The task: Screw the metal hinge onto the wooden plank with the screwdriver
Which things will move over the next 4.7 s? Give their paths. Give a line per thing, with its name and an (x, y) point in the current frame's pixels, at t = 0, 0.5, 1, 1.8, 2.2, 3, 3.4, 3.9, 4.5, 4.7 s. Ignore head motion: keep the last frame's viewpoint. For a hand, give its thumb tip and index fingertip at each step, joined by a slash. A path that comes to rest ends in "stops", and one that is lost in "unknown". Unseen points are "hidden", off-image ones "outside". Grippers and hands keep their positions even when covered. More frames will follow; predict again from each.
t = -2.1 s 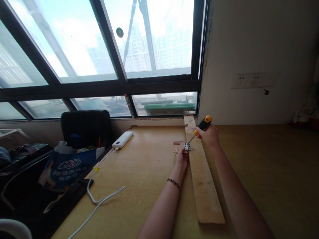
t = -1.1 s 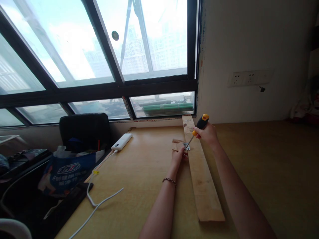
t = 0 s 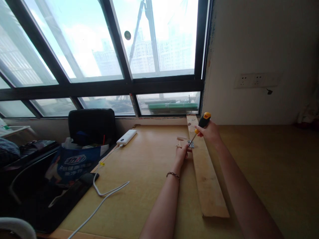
yellow and black screwdriver: (200, 126) (199, 125) (201, 126) (204, 126) (203, 126) (204, 126) (207, 125) (204, 126) stops

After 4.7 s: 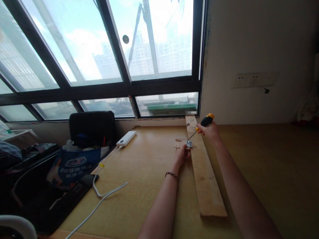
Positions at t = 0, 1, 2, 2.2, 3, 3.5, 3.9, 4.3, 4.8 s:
yellow and black screwdriver: (201, 126) (214, 130) (217, 160) (217, 160) (215, 155) stops
right hand: (196, 125)/(201, 124) (211, 131)/(210, 127) (219, 160)/(211, 156) (219, 160)/(211, 157) (215, 146)/(211, 143) (187, 146)/(189, 145) stops

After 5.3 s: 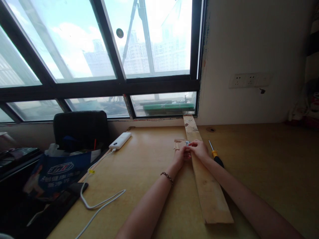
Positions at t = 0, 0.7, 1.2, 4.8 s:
small thin wood piece: (179, 144) (178, 144) (178, 145) (136, 149)
right hand: (187, 145)/(189, 146) (189, 143)/(189, 143) (187, 143)/(188, 143) (172, 177)/(173, 181)

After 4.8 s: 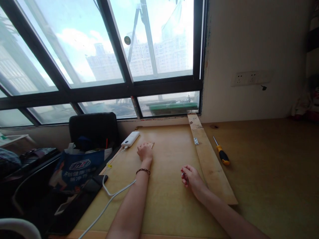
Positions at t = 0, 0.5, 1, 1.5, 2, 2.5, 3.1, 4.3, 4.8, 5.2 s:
bunch of small screws: (185, 176) (192, 168) (199, 160) (198, 158) hidden hidden hidden hidden hidden hidden
left hand: (150, 145)/(148, 144) (153, 145)/(154, 142) (199, 162)/(201, 158) (198, 162)/(202, 160) (190, 154)/(192, 153) (152, 148)/(153, 149) (154, 146)/(154, 148) (155, 147)/(156, 146) stops

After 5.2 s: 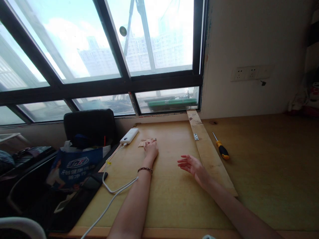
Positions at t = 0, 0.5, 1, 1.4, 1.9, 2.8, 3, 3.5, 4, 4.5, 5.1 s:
yellow and black screwdriver: (221, 147) (221, 147) (221, 147) (221, 146) (234, 138) (222, 110) (217, 113) (210, 115) stops
left hand: (155, 144)/(157, 143) (154, 144)/(155, 144) (165, 143)/(167, 140) (172, 146)/(175, 143) (174, 148)/(178, 146) (195, 134)/(196, 136) (196, 135)/(197, 136) stops
right hand: (188, 156)/(182, 157) (188, 156)/(182, 158) (201, 147)/(196, 147) (220, 153)/(220, 146) (235, 142)/(238, 138) (221, 105)/(223, 106) (213, 109)/(215, 111) (206, 112)/(209, 114) (203, 115)/(208, 113) stops

